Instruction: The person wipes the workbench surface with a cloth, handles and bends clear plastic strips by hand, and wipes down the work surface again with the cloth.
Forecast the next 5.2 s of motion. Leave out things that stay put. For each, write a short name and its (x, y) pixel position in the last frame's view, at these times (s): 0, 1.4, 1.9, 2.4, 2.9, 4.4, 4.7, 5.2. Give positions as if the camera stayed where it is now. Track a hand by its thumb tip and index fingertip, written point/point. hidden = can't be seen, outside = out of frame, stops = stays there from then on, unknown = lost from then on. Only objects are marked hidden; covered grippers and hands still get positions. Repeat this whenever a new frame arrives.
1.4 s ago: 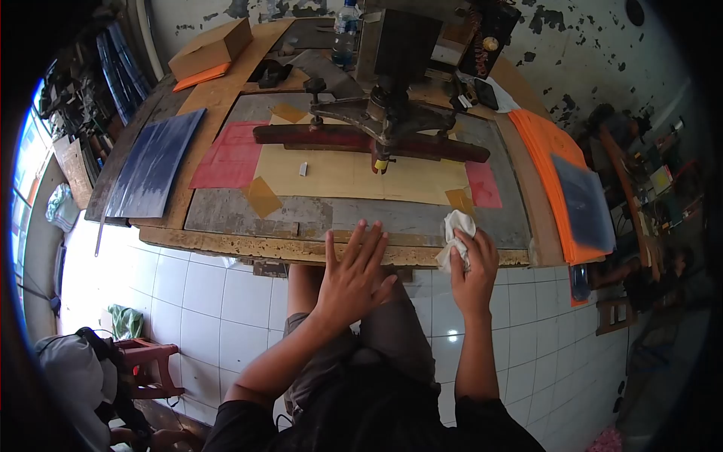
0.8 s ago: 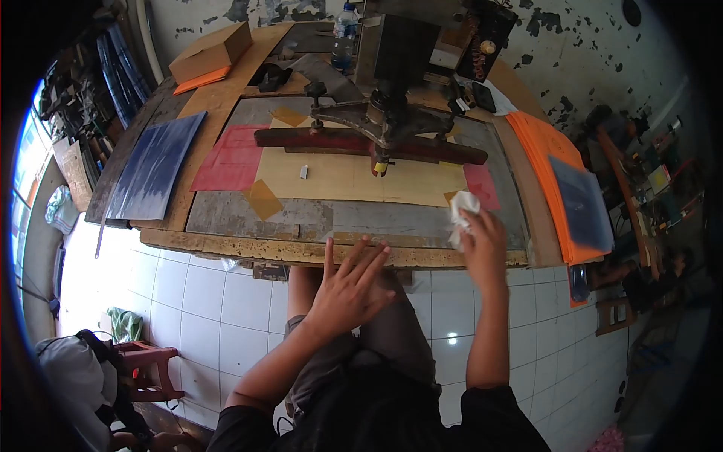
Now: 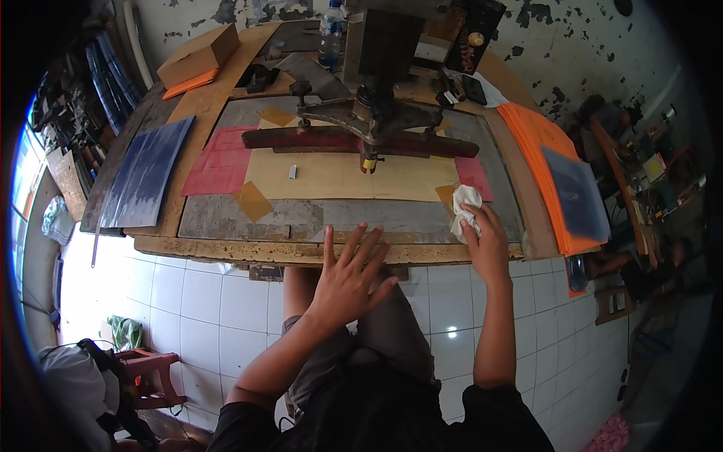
white cloth: (465, 210) (395, 216) (485, 220) (549, 210) stops
clear plastic sheet: (395, 223) (382, 205) (385, 208) (388, 206) (390, 205) (400, 51) (395, 62) (391, 47)
left hand: (391, 280)/(386, 244) (336, 227)/(343, 189) (346, 238)/(343, 211) (336, 217)/(331, 193) (338, 211)/(339, 185) outside outside outside
right hand: (465, 223)/(467, 206) (405, 241)/(399, 216) (484, 233)/(487, 216) (459, 199)/(461, 180) (442, 205)/(444, 188) (553, 171)/(536, 159) (535, 168)/(523, 183) (501, 157)/(497, 163)

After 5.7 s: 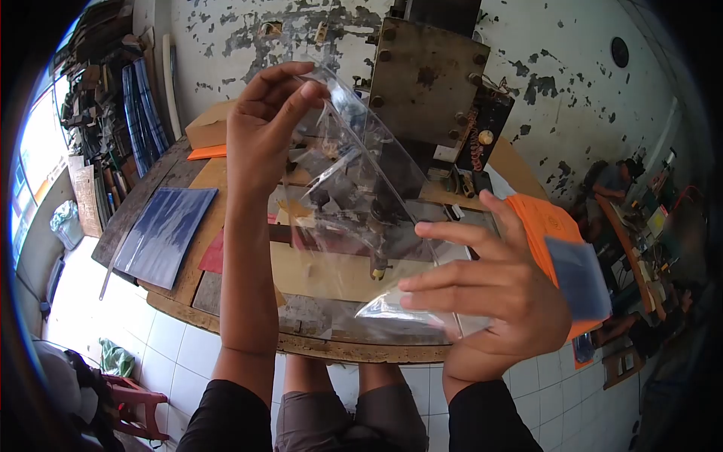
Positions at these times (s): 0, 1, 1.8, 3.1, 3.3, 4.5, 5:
clear plastic sheet: (367, 220) (312, 199) (339, 231) (406, 203) (394, 182) (364, 93) (417, 125)
left hand: (315, 86)/(309, 66) (189, 85)/(167, 90) (311, 85)/(275, 68) (394, 163)/(382, 144) (302, 94)/(315, 92) (199, 91)/(228, 64) (324, 170)/(317, 172)
right hand: (441, 325)/(418, 313) (458, 369)/(450, 104) (357, 317)/(364, 282) (411, 194)/(433, 151) (448, 178)/(495, 113) (527, 152)/(518, 120) (585, 179)/(577, 152)

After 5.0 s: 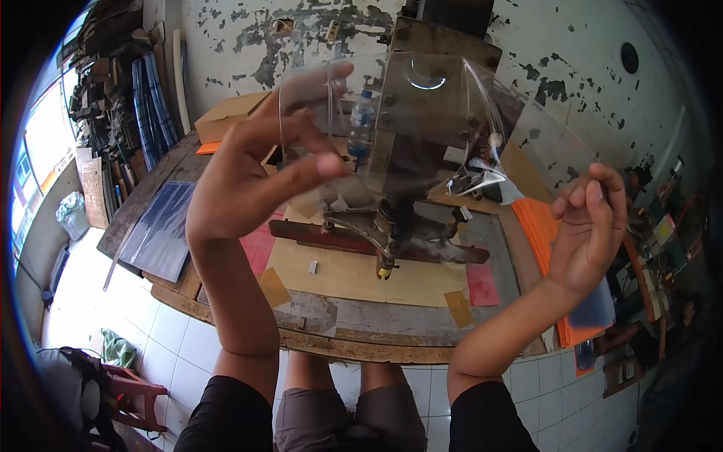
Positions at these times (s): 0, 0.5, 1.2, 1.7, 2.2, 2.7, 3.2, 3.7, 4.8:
clear plastic sheet: (429, 124) (406, 152) (405, 186) (428, 198) (430, 227) stops
left hand: (336, 167)/(328, 169) (272, 91)/(302, 103) (381, 194)/(373, 116) (391, 134)/(387, 125) (426, 172)/(413, 165) (427, 180)/(423, 171) (428, 179)/(423, 170) (431, 181)/(425, 172) (433, 174)/(424, 170)
right hand: (594, 183)/(587, 157) (552, 169)/(546, 144) (433, 195)/(462, 101) (473, 164)/(514, 92) (463, 174)/(463, 160) (475, 163)/(474, 148) stops

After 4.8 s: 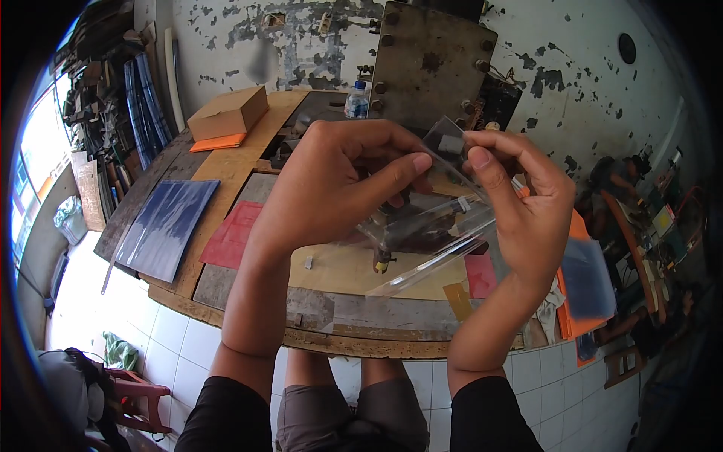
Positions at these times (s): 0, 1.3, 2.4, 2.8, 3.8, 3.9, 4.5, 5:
clear plastic sheet: (427, 215) (417, 180) (421, 187) (422, 187) (414, 209) (409, 209) stops
left hand: (427, 163)/(418, 159) (387, 101)/(392, 104) (389, 106)/(394, 111) (394, 107)/(395, 114) (408, 125)/(394, 96) (398, 120)/(387, 92) (400, 121)/(387, 92) (402, 123)/(392, 95)
right hand: (473, 149)/(470, 138) (495, 146)/(511, 98) (504, 140)/(508, 113) (501, 136)/(507, 113) (486, 141)/(494, 113) (497, 139)/(504, 111) (497, 139)/(507, 118) (500, 138)/(504, 120)

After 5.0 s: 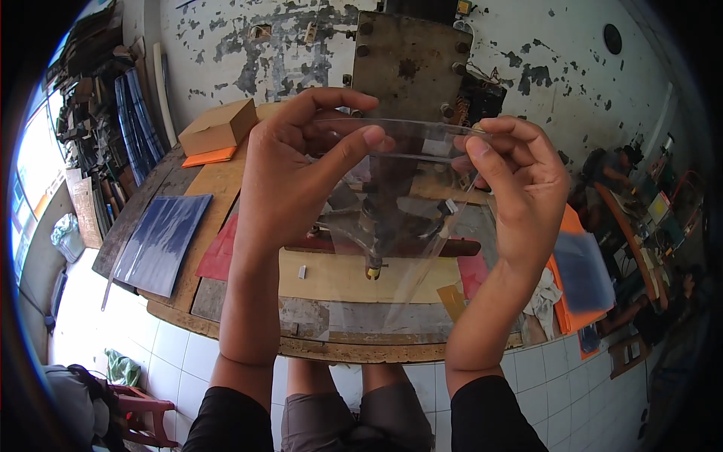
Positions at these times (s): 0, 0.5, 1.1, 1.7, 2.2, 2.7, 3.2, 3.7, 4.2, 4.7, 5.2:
clear plastic sheet: (395, 215) (400, 208) (453, 287) (447, 369) (475, 353) (577, 267) (571, 265) (579, 270) stops
left hand: (377, 133)/(368, 106) (377, 127)/(363, 99) (473, 236)/(485, 228) (501, 380)/(483, 344) (504, 348)/(481, 330) (481, 257)/(486, 225) (426, 184)/(419, 155) (317, 119)/(318, 108) (234, 100)/(246, 83) (195, 185)/(189, 186) (194, 236)/(185, 228)
right hand: (476, 140)/(480, 122) (442, 157)/(486, 96) (424, 292)/(511, 200) (456, 416)/(483, 313) (485, 370)/(483, 325) (595, 272)/(594, 260) (607, 278)/(607, 279) (506, 222)/(512, 209) (474, 193)/(487, 185) (476, 196)/(488, 185) (490, 213)/(501, 207)

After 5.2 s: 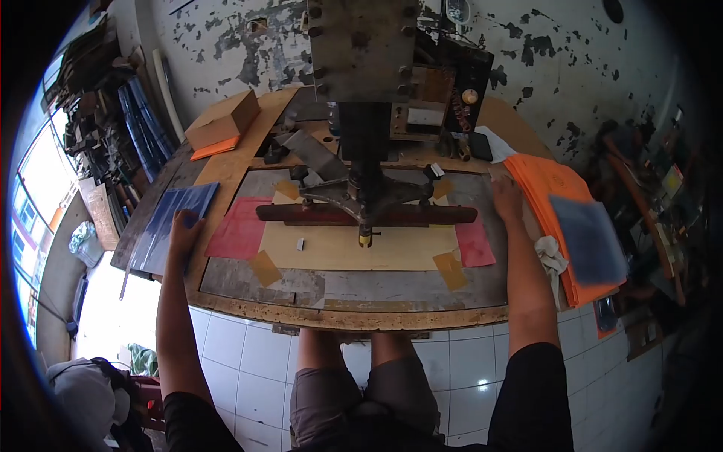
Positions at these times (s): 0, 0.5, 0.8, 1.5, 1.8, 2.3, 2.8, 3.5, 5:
white cloth: (550, 258) (550, 258) (550, 258) (550, 258) (550, 258) (550, 258) (550, 258) (550, 258) (371, 284)
clear plastic sheet: (167, 229) (167, 229) (178, 222) (184, 221) (194, 219) (254, 239) (349, 266) (387, 288) (392, 292)
left hand: (202, 221)/(194, 215) (194, 218)/(193, 215) (178, 213)/(183, 215) (159, 217)/(170, 215) (161, 216)/(170, 220) (103, 200)/(112, 191) (350, 324)/(349, 321) (388, 347)/(389, 320) (428, 371)/(429, 332)
right hand: (491, 181)/(502, 175) (491, 181)/(501, 180) (492, 181)/(501, 183) (493, 184)/(500, 182) (490, 187)/(499, 181) (487, 186)/(499, 179) (493, 181)/(500, 178) (454, 280)/(456, 263) (384, 307)/(364, 294)

